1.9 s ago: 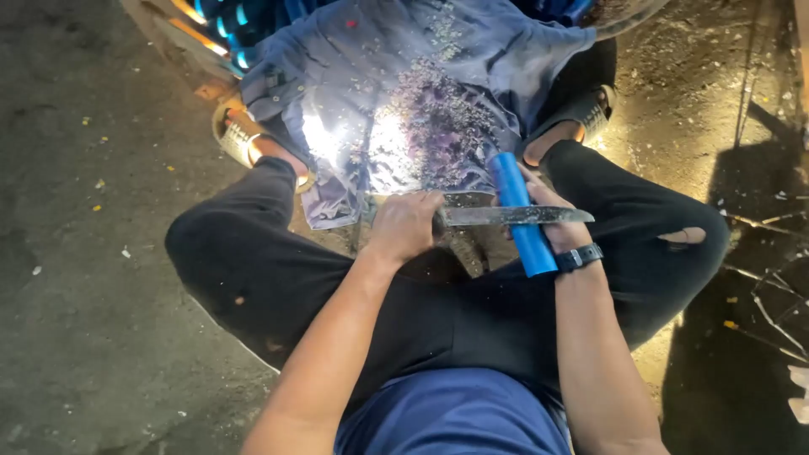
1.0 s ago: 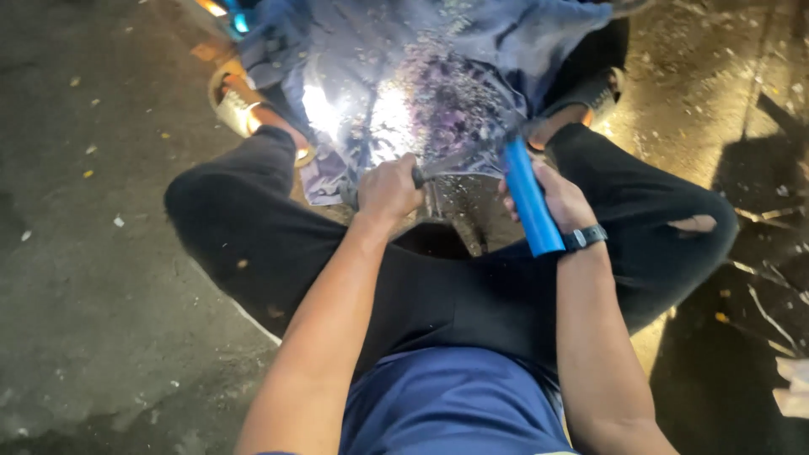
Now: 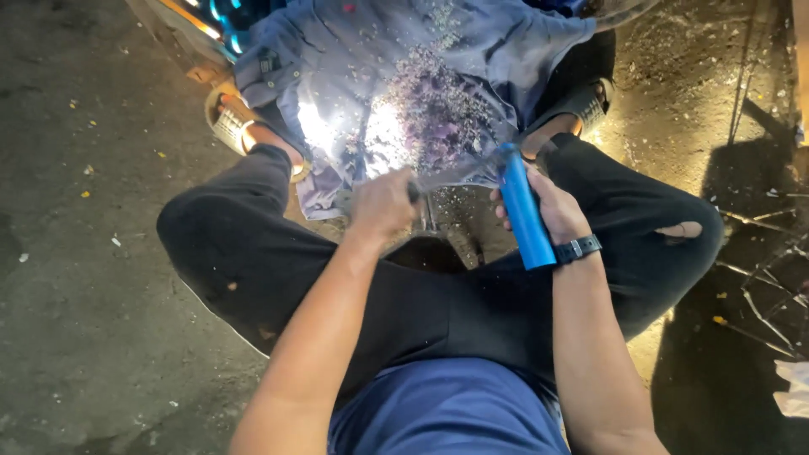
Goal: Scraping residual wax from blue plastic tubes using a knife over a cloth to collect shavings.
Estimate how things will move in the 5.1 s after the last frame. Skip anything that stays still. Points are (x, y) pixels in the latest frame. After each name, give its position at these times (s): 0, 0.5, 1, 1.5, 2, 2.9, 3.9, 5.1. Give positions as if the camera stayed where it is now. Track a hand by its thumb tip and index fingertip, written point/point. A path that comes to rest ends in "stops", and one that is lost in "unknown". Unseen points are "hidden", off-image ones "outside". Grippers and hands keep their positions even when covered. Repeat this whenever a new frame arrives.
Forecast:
long knife with dark handle: (442, 177) (477, 197) (442, 175) (442, 170) (477, 198) (451, 176) (456, 191) (447, 179)
left hand: (426, 209)/(412, 194) (439, 216)/(431, 198) (423, 208)/(411, 190) (423, 201)/(410, 188) (437, 218)/(429, 204) (420, 204)/(411, 191) (438, 212)/(424, 198) (424, 210)/(420, 195)

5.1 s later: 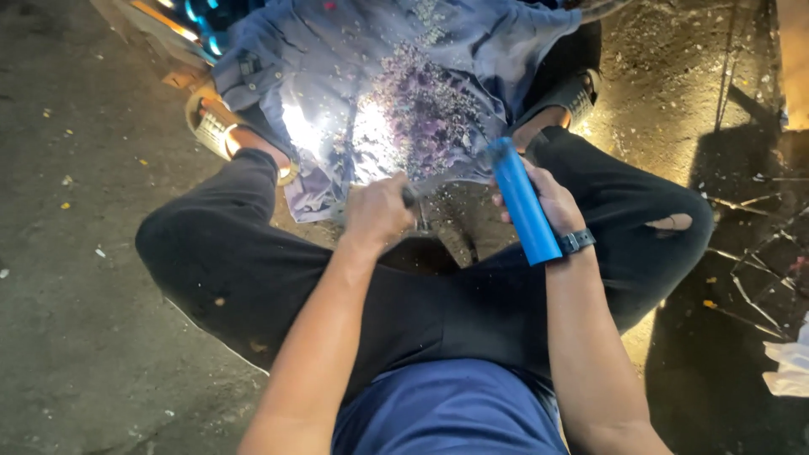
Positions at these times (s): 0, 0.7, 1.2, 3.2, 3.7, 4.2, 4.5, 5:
long knife with dark handle: (436, 181) (461, 195) (417, 192) hidden hidden (434, 193) (454, 217) (424, 172)
blue plastic tube: (523, 201) (524, 199) (477, 127) hidden hidden hidden hidden hidden
blue plastic tube with purplish end: hidden hidden hidden outside (620, 104) (480, 186) (473, 193) (487, 196)
left hand: (414, 213)/(410, 197) (425, 223)/(419, 200) (411, 212)/(388, 209) unknown
right hand: (521, 162)/(506, 158) (519, 159)/(506, 154) (461, 103)/(469, 124) outside (656, 77)/(597, 72) (491, 163)/(468, 167) (471, 149)/(462, 163) (489, 159)/(478, 184)

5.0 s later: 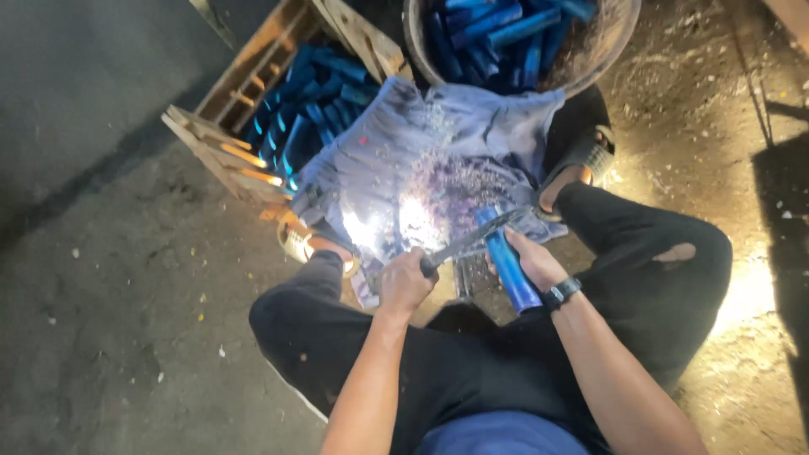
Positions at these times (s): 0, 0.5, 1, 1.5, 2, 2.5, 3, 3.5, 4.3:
long knife with dark handle: (453, 248) (460, 259) (465, 261) (434, 240) (465, 257) (437, 244) (445, 239) (472, 256) (463, 249)
blue plastic tube with purplish end: (507, 259) (515, 253) (513, 257) (516, 256) (518, 252) (512, 260) (516, 251) (522, 253) (524, 251)
left hand: (440, 274)/(423, 262) (438, 272)/(438, 267) (445, 279)/(442, 272) (431, 264)/(416, 260) (449, 277)/(440, 268) (433, 266)/(419, 263) (441, 265)/(425, 260) (443, 285)/(439, 267) (444, 276)/(432, 263)
right hand: (499, 227)/(497, 250) (506, 226)/(503, 244) (512, 226)/(504, 224) (506, 228)/(497, 236) (512, 223)/(507, 243) (502, 224)/(496, 242) (507, 219)/(499, 230) (514, 227)/(505, 233) (521, 223)/(512, 220)

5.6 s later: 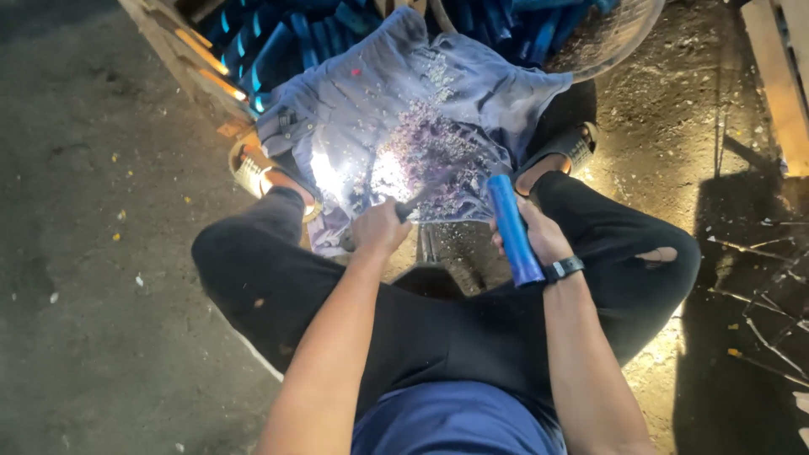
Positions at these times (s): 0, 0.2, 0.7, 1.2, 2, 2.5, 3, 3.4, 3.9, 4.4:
long knife with dark handle: (417, 198) (455, 216) (446, 206) (443, 210) (434, 198) (438, 196) (461, 216) (458, 219) (458, 214) (469, 225)
left hand: (411, 225)/(399, 216) (431, 240)/(427, 225) (422, 232)/(420, 218) (432, 238)/(419, 223) (425, 229)/(407, 219) (420, 221)/(409, 208) (423, 228)/(425, 223) (420, 228)/(426, 215) (432, 238)/(424, 219) (437, 244)/(433, 231)
right hand: (513, 197)/(497, 211) (504, 198)/(489, 219) (509, 201)/(494, 199) (507, 200)/(493, 194) (504, 196)/(485, 216) (503, 199)/(487, 210) (506, 198)/(493, 220) (503, 198)/(491, 215) (507, 196)/(497, 212) (499, 205)/(494, 198)

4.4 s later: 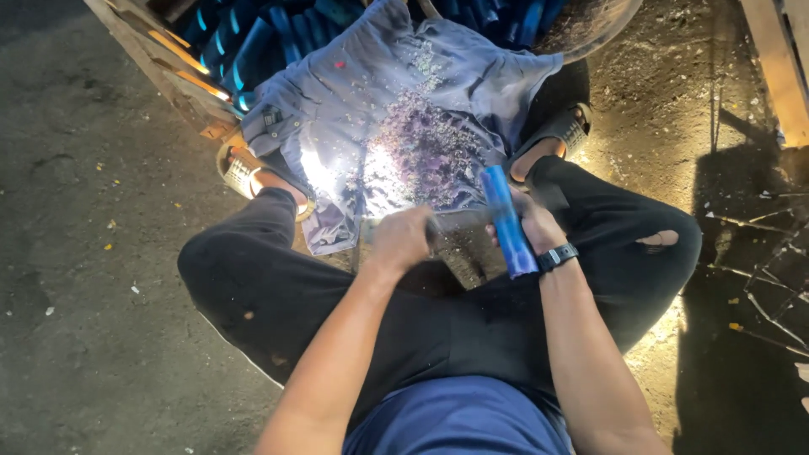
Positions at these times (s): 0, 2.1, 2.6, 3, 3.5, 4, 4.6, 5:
long knife with dark handle: (465, 219) hidden (421, 194) (434, 189) (424, 184) (443, 204) (433, 192) (443, 201)
right hand: (495, 197)/(489, 190) (513, 186)/(496, 176) (498, 191)/(485, 181) (515, 170)/(495, 182) (507, 187)/(492, 187) (506, 181)/(490, 202) stops

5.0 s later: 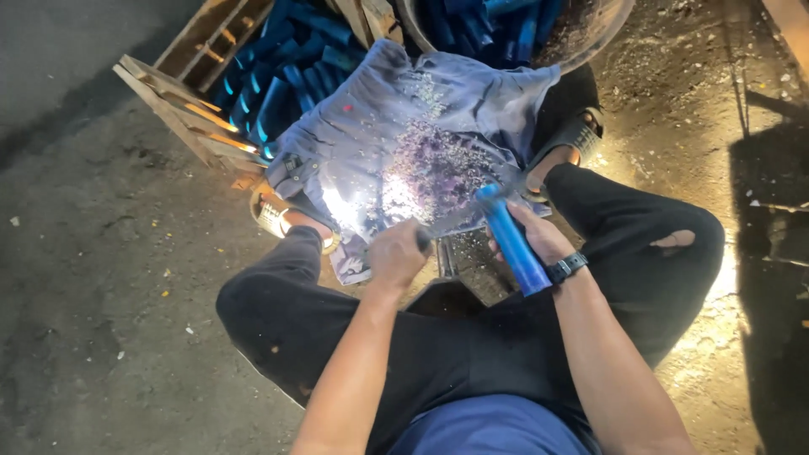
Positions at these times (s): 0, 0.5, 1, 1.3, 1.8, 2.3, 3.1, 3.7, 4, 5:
long knife with dark handle: (449, 224) (463, 232) (434, 216) (453, 222) (464, 231) (445, 222) (433, 213) (487, 248) (440, 219) (437, 219)
left hand: (432, 249)/(422, 241) (441, 248)/(441, 247) (427, 246)/(414, 237) (434, 249)/(422, 232) (436, 246)/(433, 238) (428, 241)/(418, 234) (431, 241)/(417, 234) (453, 260)/(447, 250) (434, 246)/(420, 234) (433, 246)/(417, 236)
right hand: (502, 200)/(494, 219) (504, 199)/(492, 222) (506, 196)/(492, 217) (508, 194)/(497, 223) (506, 203)/(503, 223) (509, 197)/(501, 218) (527, 186)/(490, 200) (509, 199)/(492, 221) stops

